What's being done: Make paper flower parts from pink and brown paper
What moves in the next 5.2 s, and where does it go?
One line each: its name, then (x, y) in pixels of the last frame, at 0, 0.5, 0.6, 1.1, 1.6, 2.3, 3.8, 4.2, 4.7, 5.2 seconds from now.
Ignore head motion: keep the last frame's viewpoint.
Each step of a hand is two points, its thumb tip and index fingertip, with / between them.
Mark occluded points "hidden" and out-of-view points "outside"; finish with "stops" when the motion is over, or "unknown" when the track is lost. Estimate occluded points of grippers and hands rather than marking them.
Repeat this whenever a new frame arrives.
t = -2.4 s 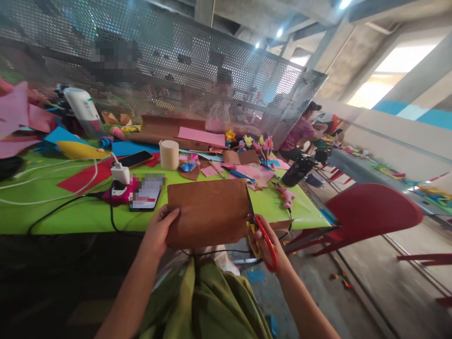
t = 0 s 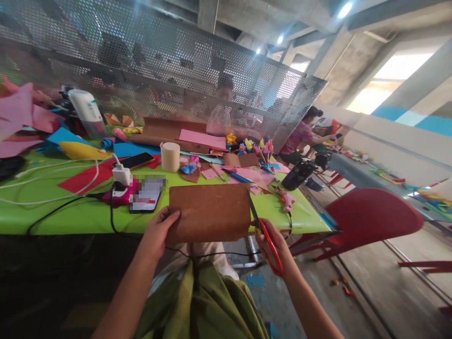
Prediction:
red-handled scissors: (262, 233) (269, 236) (270, 236) (274, 239) (276, 236) (278, 239) (284, 245) stops
left hand: (184, 212)/(179, 209) (178, 208)/(174, 203) (178, 207)/(174, 202) (185, 206)/(179, 201) (188, 202)/(181, 199) (191, 199)/(185, 195) (196, 191)/(192, 184) (198, 192)/(197, 184) (196, 190)/(198, 183) (197, 189)/(198, 184)
right hand: (254, 233)/(251, 225) (261, 237)/(255, 229) (263, 239)/(256, 229) (269, 241)/(258, 228) (268, 241)/(261, 231) (274, 246)/(263, 232) (279, 252)/(268, 236) (283, 253)/(268, 236) (275, 251)/(268, 242) (274, 250)/(268, 243)

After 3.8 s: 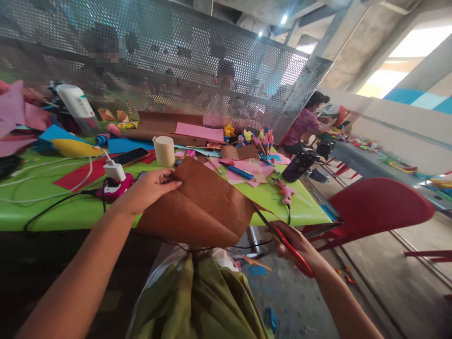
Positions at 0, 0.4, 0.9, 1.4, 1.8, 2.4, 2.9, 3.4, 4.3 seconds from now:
brown paper sheet: (201, 207) (203, 208) (200, 208) (199, 208) (201, 208) (201, 210) (201, 211) (201, 211) (236, 170)
red-handled scissors: (278, 238) (277, 236) (278, 237) (278, 237) (274, 234) (271, 234) (271, 236) (272, 238) (304, 167)
left hand: (186, 186)/(183, 179) (189, 187)/(188, 178) (187, 185)/(190, 177) (187, 183)/(190, 178) (189, 184)/(192, 178) (191, 186)/(192, 178) (192, 186)/(193, 180) (193, 186)/(191, 183) (262, 121)/(269, 119)
right hand: (273, 246)/(263, 230) (276, 247)/(262, 229) (268, 244)/(263, 235) (268, 244)/(263, 236) (274, 244)/(258, 226) (268, 244)/(254, 230) (266, 245)/(254, 232) (261, 244)/(254, 231) (275, 175)/(285, 157)

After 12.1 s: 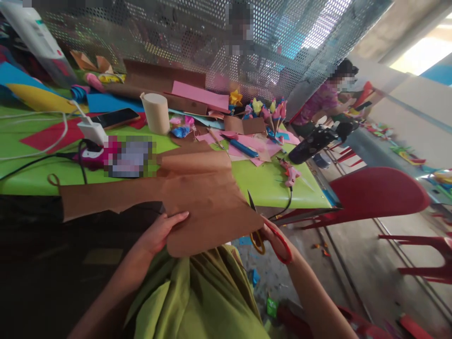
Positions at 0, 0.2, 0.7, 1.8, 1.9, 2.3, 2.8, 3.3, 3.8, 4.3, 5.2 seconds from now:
brown paper sheet: (201, 201) (201, 203) (199, 204) (198, 206) (198, 206) (197, 204) (196, 205) (195, 202) (192, 201) stops
red-handled scissors: (265, 231) (261, 228) (260, 225) hidden hidden (259, 224) (258, 225) (258, 224) (259, 227) (261, 229) (259, 233)
left hand: (190, 215)/(191, 210) (190, 216)/(190, 213) (191, 218)/(190, 215) (189, 218)/(191, 214) (189, 218)/(190, 214) (188, 216)/(188, 210) (186, 216)/(187, 215) (185, 216)/(186, 214) (181, 211)/(182, 209) (178, 212)/(177, 213) (174, 199)/(181, 196)

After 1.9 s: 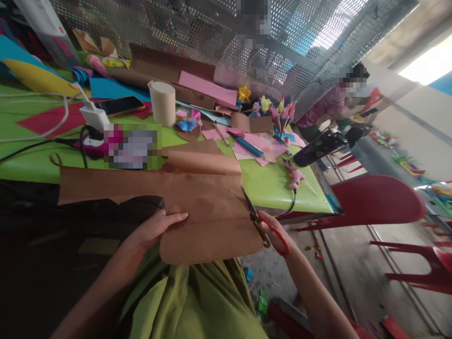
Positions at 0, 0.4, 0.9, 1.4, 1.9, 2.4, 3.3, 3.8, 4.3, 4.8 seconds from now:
brown paper sheet: (201, 202) (200, 200) (199, 202) (199, 199) (196, 198) (195, 200) (194, 200) (194, 201) (192, 198) (200, 193)
left hand: (192, 215)/(192, 210) (191, 212)/(191, 206) (189, 213)/(190, 211) (188, 212)/(189, 210) (184, 207)/(185, 205) (182, 208)/(180, 208) (178, 195)/(184, 191) (178, 195)/(184, 190) (177, 192)/(182, 184) (188, 185)/(194, 177)

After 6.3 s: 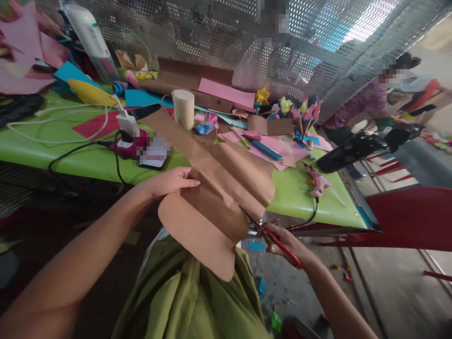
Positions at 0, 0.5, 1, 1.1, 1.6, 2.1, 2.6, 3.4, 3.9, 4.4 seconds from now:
brown paper sheet: (217, 199) (220, 202) (221, 203) (221, 203) (222, 204) (224, 206) (224, 207) (226, 210) (231, 211) (231, 211)
red-handled scissors: (270, 236) (269, 235) (265, 235) (265, 235) (266, 235) (263, 232) (261, 232) (260, 230) stops
left hand: (204, 186)/(210, 180) (209, 189)/(213, 186) (210, 191)/(214, 188) (211, 192)/(214, 189) (211, 192)/(216, 189) (215, 194)/(220, 193) (216, 195)/(220, 194) (219, 199)/(223, 199) (223, 195)/(224, 196) (221, 194)/(216, 198)
right hand: (270, 250)/(257, 239) (267, 247)/(255, 239) (266, 250)/(254, 238) (266, 250)/(253, 237) (261, 244)/(256, 238) (260, 244)/(252, 235) (259, 245)/(251, 236) (259, 245)/(251, 234) (257, 238)/(254, 234) (256, 241)/(253, 232)

